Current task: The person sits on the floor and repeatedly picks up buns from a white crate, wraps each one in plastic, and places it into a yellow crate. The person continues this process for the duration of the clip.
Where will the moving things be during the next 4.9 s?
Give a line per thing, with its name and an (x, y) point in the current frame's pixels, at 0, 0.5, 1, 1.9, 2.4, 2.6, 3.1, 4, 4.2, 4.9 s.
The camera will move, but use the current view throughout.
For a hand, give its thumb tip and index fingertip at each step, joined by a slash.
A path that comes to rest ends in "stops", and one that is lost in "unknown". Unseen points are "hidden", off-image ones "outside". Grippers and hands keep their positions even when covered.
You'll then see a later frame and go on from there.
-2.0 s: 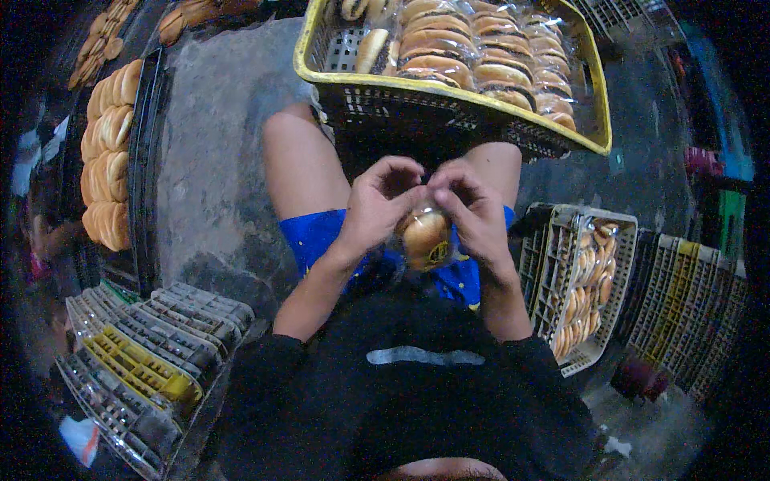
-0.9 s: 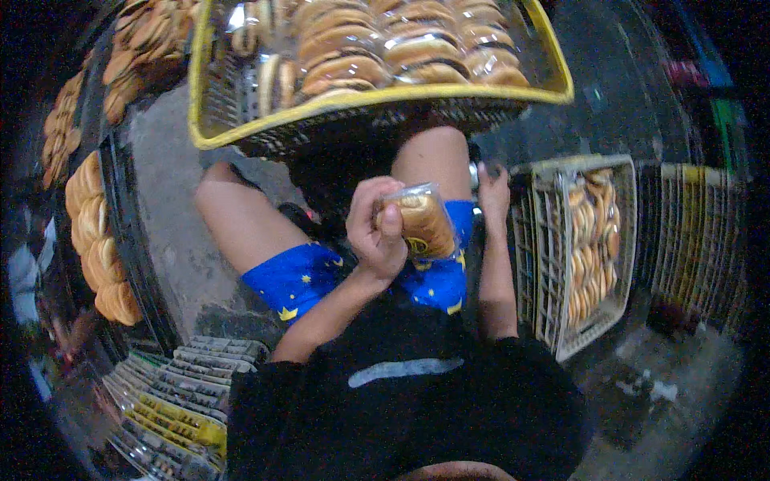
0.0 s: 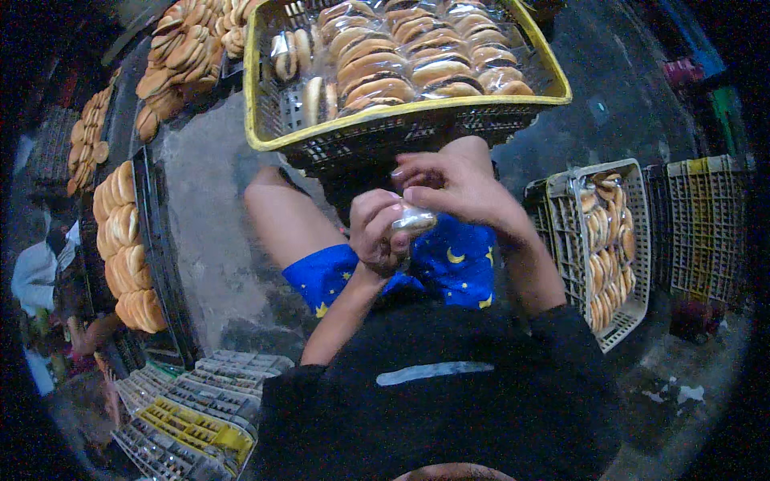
bun in clear plastic wrapper: (411, 225) (283, 100) (330, 58) (293, 104) stops
bun in clear plastic wrapper: (314, 101) hidden hidden (399, 244) (406, 246) (409, 257) (406, 253) (407, 214) (421, 204) (300, 71)
left hand: (406, 237)/(398, 206) (259, 79)/(265, 79) (318, 69)/(315, 76) (401, 239)/(397, 194) (399, 210)/(389, 198) (394, 215)/(387, 202) (406, 214)/(405, 211) (385, 190)/(385, 184) (420, 207)/(405, 186) (288, 48)/(277, 51)
right hand: (410, 196)/(402, 178) (373, 176)/(369, 167) (421, 139)/(416, 125) (416, 193)/(406, 201) (406, 199)/(407, 196) (399, 207)/(400, 200) (408, 246)/(418, 212) (504, 237)/(508, 241) (470, 204)/(464, 204) (394, 152)/(395, 135)

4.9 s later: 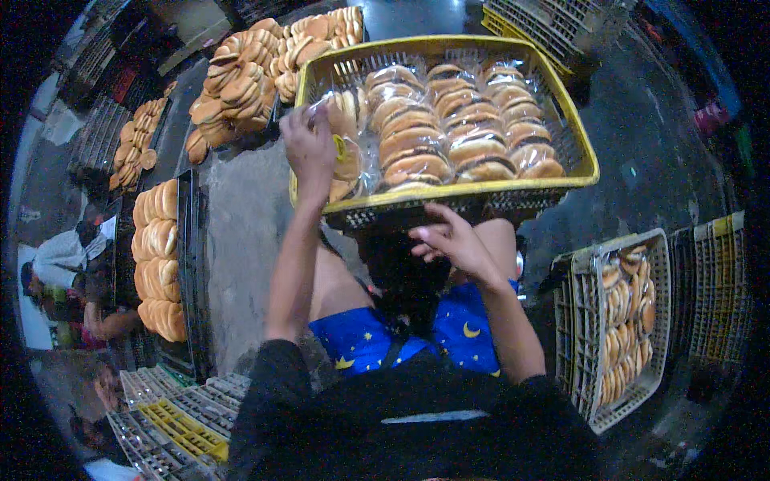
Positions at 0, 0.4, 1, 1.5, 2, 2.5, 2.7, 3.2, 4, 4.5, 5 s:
bun in clear plastic wrapper: (340, 147) (351, 176) (356, 171) stops
bun in clear plastic wrapper: (332, 116) (332, 116) (333, 85) (433, 301) (429, 307) (427, 315) (429, 332) (421, 320) (441, 274) (450, 279) (436, 261)
left hand: (330, 119)/(321, 119) (354, 159)/(351, 156) (327, 102)/(322, 99) (438, 322)/(426, 263) (423, 295)/(419, 242) (421, 278)/(418, 268) (414, 284)/(407, 261) (421, 282)/(424, 272) (409, 247)/(419, 247) (440, 279)/(434, 259) (422, 255)/(420, 241)
right hand: (421, 233)/(424, 213) (488, 269)/(477, 259) (482, 247)/(475, 235) (465, 282)/(466, 273) (445, 266)/(440, 268) (430, 276)/(432, 268) (422, 278)/(422, 269) (425, 308)/(436, 293) (521, 311)/(525, 317) (449, 246)/(441, 229) (469, 272)/(460, 268)

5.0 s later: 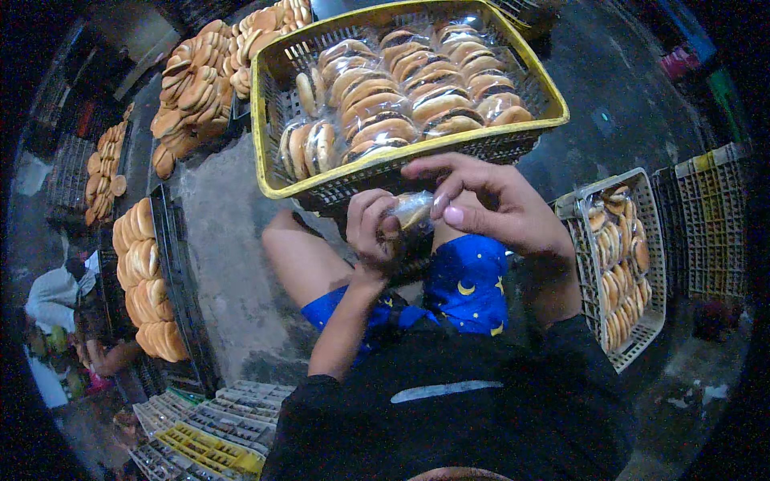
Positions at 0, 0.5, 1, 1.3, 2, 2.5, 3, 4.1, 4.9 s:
bun in clear plastic wrapper: (411, 213) (414, 232) (284, 79) (289, 84) (301, 97) stops
bun in clear plastic wrapper: (308, 93) (308, 93) (308, 93) (328, 122) (412, 249) (410, 269) (411, 271) (453, 238) (415, 240)
left hand: (397, 213)/(394, 201) (386, 232)/(388, 212) (271, 53)/(261, 64) (306, 77)/(296, 76) (401, 266)/(383, 211) (398, 254)/(387, 204) (398, 229)/(391, 219) (434, 213)/(434, 210) (365, 222)/(381, 217)
right hand: (448, 215)/(438, 215) (401, 204)/(400, 189) (433, 194)/(426, 183) (453, 235)/(443, 228) (452, 223)/(452, 229) (421, 224)/(415, 223) (403, 224)/(400, 218) (493, 209)/(509, 206) (514, 269)/(519, 272)

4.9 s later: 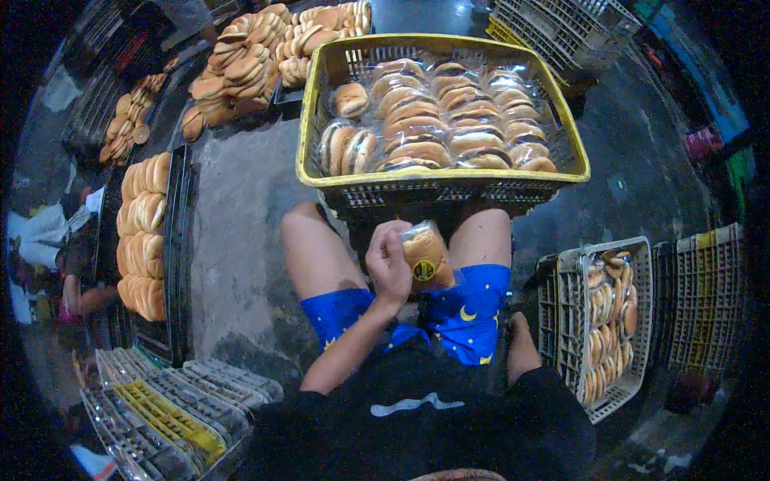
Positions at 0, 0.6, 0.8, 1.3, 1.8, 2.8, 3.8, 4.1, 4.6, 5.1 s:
bun in clear plastic wrapper: (426, 257) (428, 270) (417, 255) (316, 71) (345, 71) stops
bun in clear plastic wrapper: (417, 154) (417, 154) (417, 154) (417, 154) (449, 176) (422, 294) (407, 324) (443, 295) (452, 262) (448, 249)
left hand: (385, 230)/(399, 230) (426, 290)/(417, 269) (399, 247)/(395, 235) (356, 74)/(324, 63) (417, 202)/(429, 189) (424, 283)/(426, 248) (408, 292)/(409, 292) (440, 282)/(439, 270) (431, 238)/(435, 237) (442, 249)/(436, 235)
right hand: (505, 309)/(509, 312) (425, 251)/(423, 239) (421, 220)/(414, 217) (429, 259)/(423, 254) (495, 222)/(449, 226) (458, 249)/(448, 240) (419, 300)/(422, 290) (446, 285)/(460, 264) (503, 284)/(507, 287) (491, 258)/(480, 242)

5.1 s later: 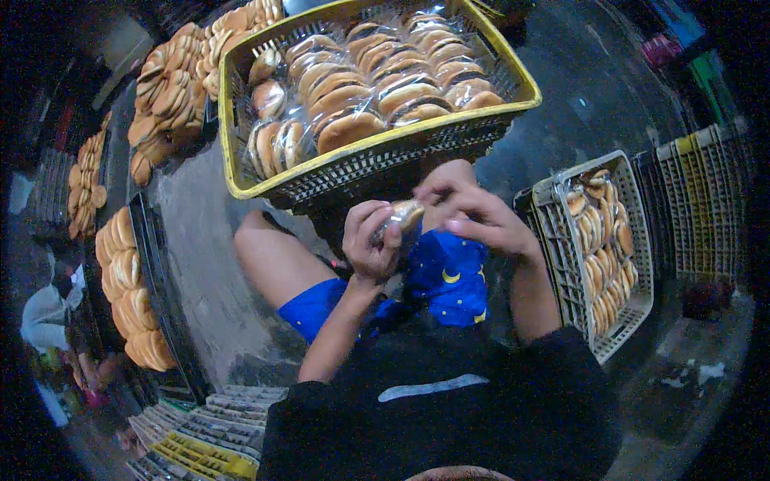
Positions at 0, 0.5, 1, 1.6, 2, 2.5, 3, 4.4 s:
bun in clear plastic wrapper: (401, 222) (384, 214) (356, 125) (372, 126) (358, 128) stops
bun in clear plastic wrapper: (351, 131) (351, 131) (334, 100) (337, 90) (367, 224) (383, 272) (388, 282) (437, 224)
left hand: (395, 223)/(386, 209) (348, 182)/(343, 173) (361, 140)/(359, 122) (385, 129)/(364, 114) (384, 263)/(366, 207) (377, 275)/(371, 222) (378, 236)/(381, 237) (424, 203)/(418, 194)
right hand: (453, 221)/(439, 205) (373, 179)/(367, 178) (353, 80)/(350, 71) (373, 87)/(373, 78) (406, 216)/(405, 207) (394, 229)/(382, 233) (389, 237)/(384, 231) (476, 203)/(487, 195)

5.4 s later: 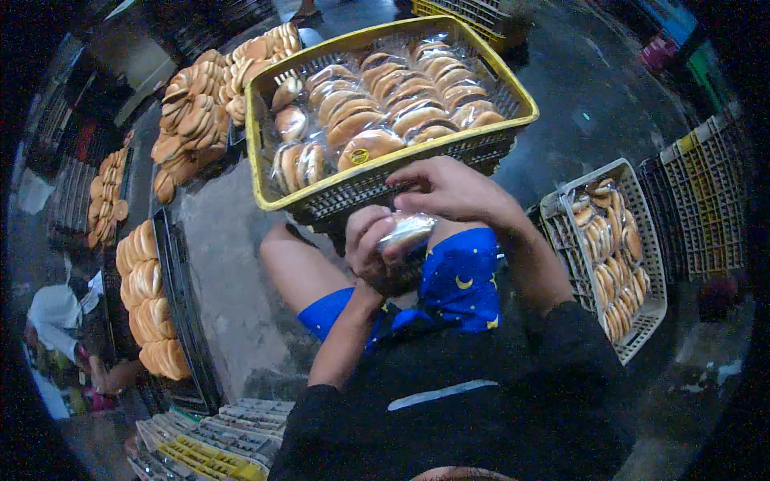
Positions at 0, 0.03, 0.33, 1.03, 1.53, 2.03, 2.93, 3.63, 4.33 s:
bun in clear plastic wrapper: (371, 148) (371, 148) (371, 148) (351, 167) (356, 161) stops
bun in clear plastic wrapper: (405, 234) (407, 230) (369, 212) (293, 146) (353, 148) stops
bun in clear plastic wrapper: (356, 125) (356, 125) (356, 125) (356, 125) (360, 119) (405, 230) (410, 275) (402, 285) (397, 265)
left hand: (398, 242)/(390, 216) (395, 245)/(386, 215) (346, 214)/(344, 194) (264, 153)/(261, 137) (367, 124)/(359, 106) (409, 246)/(379, 202) (381, 247)/(385, 242) (370, 249)/(366, 248) (389, 252)/(390, 246)
right hand: (407, 207)/(400, 192) (404, 207)/(398, 191) (355, 198)/(357, 185) (354, 169)/(357, 154) (448, 192)/(440, 186) (431, 217)/(427, 204) (402, 237)/(394, 228) (379, 242)/(374, 234) (398, 251)/(405, 240)

